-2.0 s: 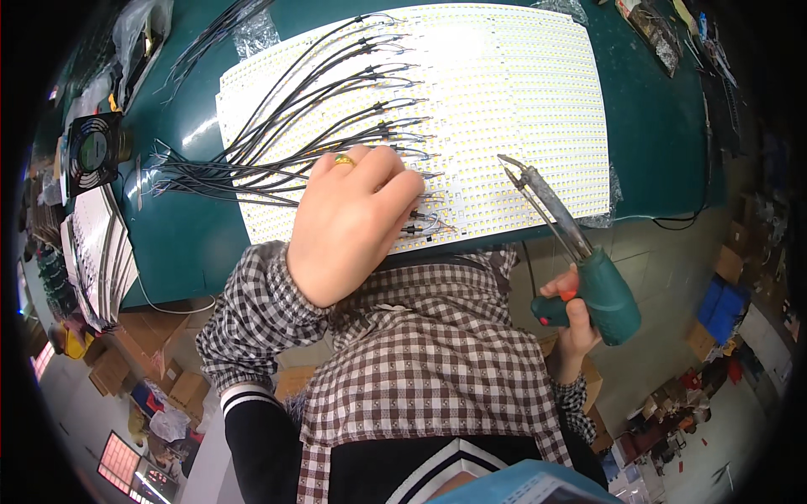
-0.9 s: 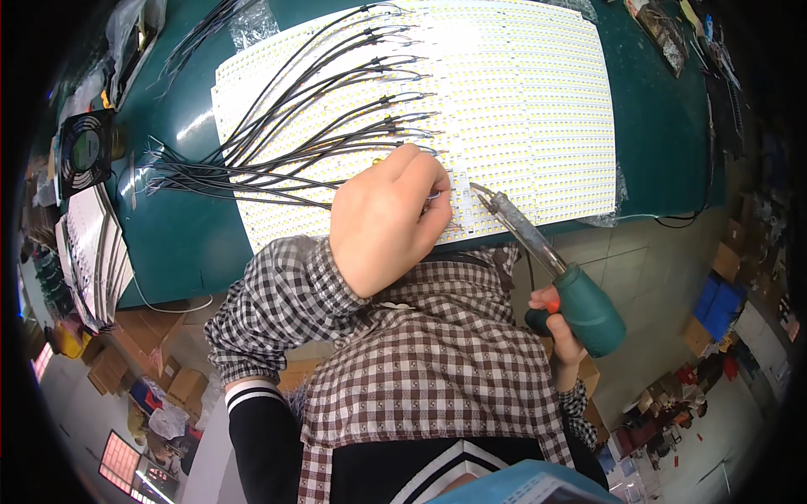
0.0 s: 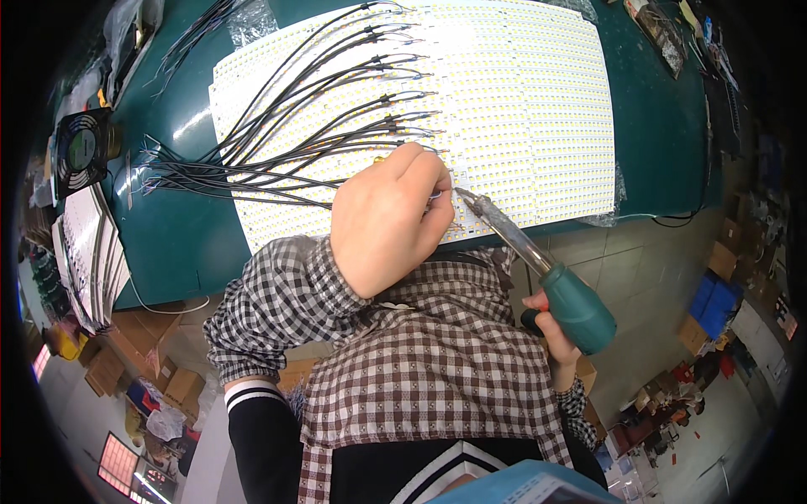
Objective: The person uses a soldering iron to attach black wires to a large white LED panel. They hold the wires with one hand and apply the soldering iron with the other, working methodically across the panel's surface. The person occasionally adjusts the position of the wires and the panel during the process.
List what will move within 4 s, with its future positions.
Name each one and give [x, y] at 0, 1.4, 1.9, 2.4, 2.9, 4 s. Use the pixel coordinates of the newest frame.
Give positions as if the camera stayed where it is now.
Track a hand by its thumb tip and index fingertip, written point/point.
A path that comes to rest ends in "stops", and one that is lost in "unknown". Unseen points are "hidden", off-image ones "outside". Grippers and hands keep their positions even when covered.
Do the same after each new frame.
green soldering iron: [555, 280] [576, 268] [580, 269] [565, 247] [576, 259] [563, 276]
black wire: [300, 204] [295, 216] [297, 240] [307, 236] stops
black wire: [303, 188] [299, 194] [301, 221] [312, 214] stops
left hand: [434, 192]/[434, 188] [411, 196]/[420, 184] [431, 204]/[433, 194] stops
right hand: [525, 314]/[533, 297] [556, 303]/[553, 271] [557, 304]/[557, 267] [544, 274]/[546, 261] [555, 298]/[557, 261] [551, 312]/[545, 277]

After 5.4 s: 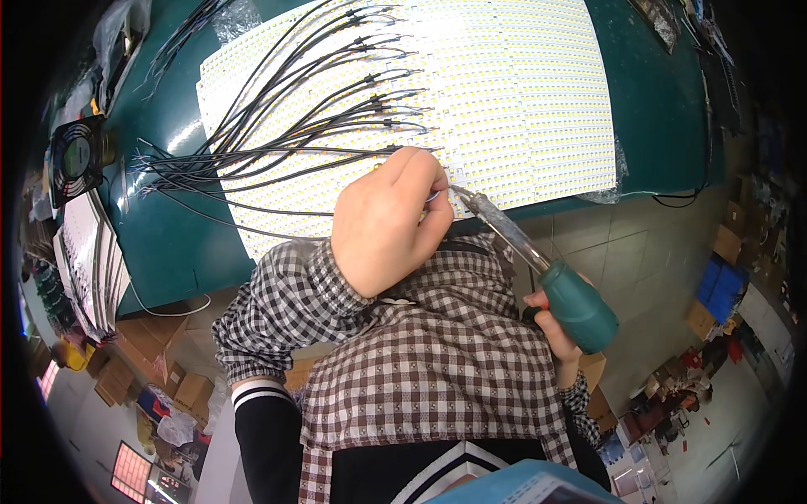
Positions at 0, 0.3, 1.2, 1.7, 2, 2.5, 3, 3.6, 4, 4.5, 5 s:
green soldering iron: [556, 276] [566, 274] [584, 270] [591, 272] [576, 279] [565, 282] [556, 285] [569, 285] [609, 264] [671, 133] [682, 110]
black wire: [296, 237] [296, 237] [306, 247] [305, 246] [305, 245] [304, 243] [304, 243] [305, 242] [305, 242] [322, 195] [322, 195]
black wire: [303, 213] [302, 214] [304, 196] stops
left hand: [433, 192]/[433, 189] [434, 194]/[433, 188] [430, 226]/[441, 216] [433, 207]/[430, 206] stops
right hand: [522, 313]/[541, 283] [535, 311]/[536, 297] [563, 308]/[559, 274] [572, 313]/[571, 267] [551, 320]/[560, 283] [535, 320]/[539, 302] [527, 319]/[537, 299] [537, 319]/[541, 302] [604, 306]/[589, 261] [674, 143]/[643, 122] [692, 134]/[659, 111]

